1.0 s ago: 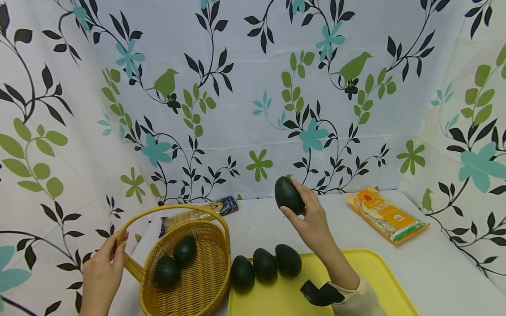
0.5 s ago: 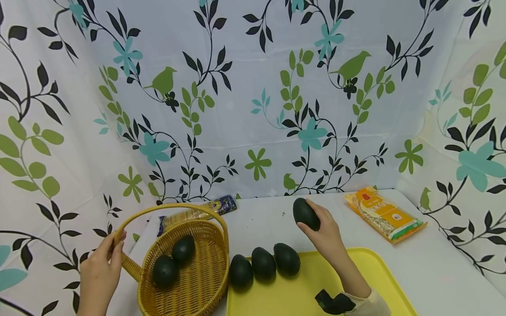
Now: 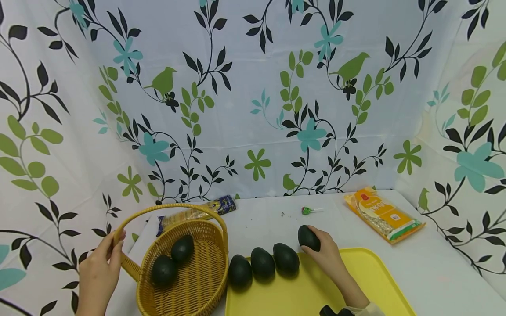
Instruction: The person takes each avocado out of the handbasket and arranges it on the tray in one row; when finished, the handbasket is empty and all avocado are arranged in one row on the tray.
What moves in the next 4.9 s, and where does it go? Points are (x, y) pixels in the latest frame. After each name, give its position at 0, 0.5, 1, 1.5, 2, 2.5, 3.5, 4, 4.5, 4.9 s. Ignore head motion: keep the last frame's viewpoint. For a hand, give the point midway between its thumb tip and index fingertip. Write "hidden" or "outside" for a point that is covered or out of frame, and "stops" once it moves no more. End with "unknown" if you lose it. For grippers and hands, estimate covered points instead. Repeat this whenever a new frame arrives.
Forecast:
dark green avocado: (309, 239) (308, 247) (306, 252) (306, 254) stops
right hand: (301, 234) (299, 244) (298, 250) (298, 253) (300, 251) (302, 241) (222, 205) (192, 220) (172, 235) (172, 242)

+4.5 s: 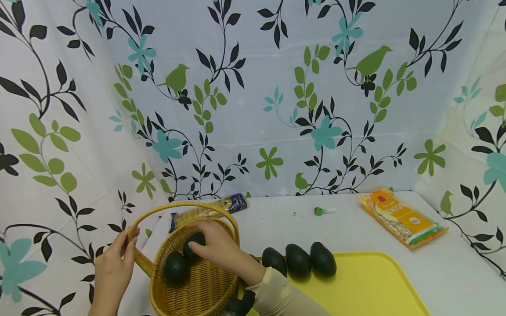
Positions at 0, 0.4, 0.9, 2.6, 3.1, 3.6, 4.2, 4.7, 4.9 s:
dark green avocado: (194, 247) (191, 248) (189, 249) hidden (194, 252) (200, 246) (233, 218) (286, 204) (313, 206)
right hand: (184, 233) (185, 240) (184, 245) unknown

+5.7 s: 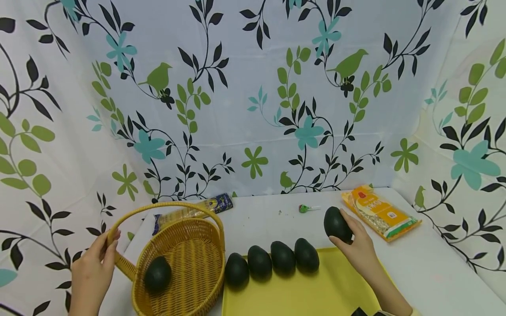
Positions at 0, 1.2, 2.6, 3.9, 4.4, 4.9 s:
dark green avocado: (338, 226) (327, 251) stops
right hand: (330, 222) (320, 248) (315, 232) (213, 209) (161, 234) (151, 247)

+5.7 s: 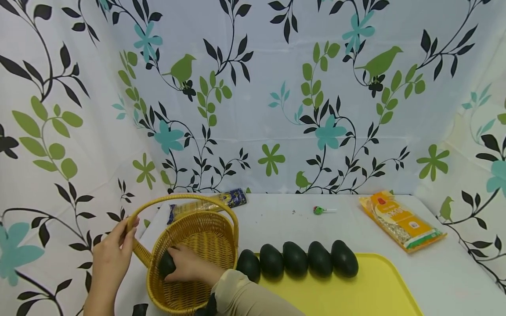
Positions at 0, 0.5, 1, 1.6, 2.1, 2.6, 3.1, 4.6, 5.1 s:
dark green avocado: (168, 264) (168, 265) (168, 266) (170, 252) (182, 243) (204, 230) (260, 201) (399, 204) (404, 213)
right hand: (161, 261) (161, 265) (161, 264) (165, 249) (175, 243) (196, 230) (251, 202) (392, 199) (397, 209)

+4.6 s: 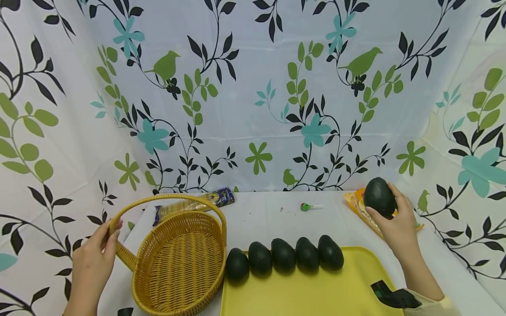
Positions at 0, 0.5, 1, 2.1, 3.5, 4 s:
dark green avocado: (380, 198) (385, 207) (376, 216) (360, 234) (352, 250) (352, 250)
right hand: (374, 194) (379, 204) (370, 214) (352, 232) (345, 248) (345, 247)

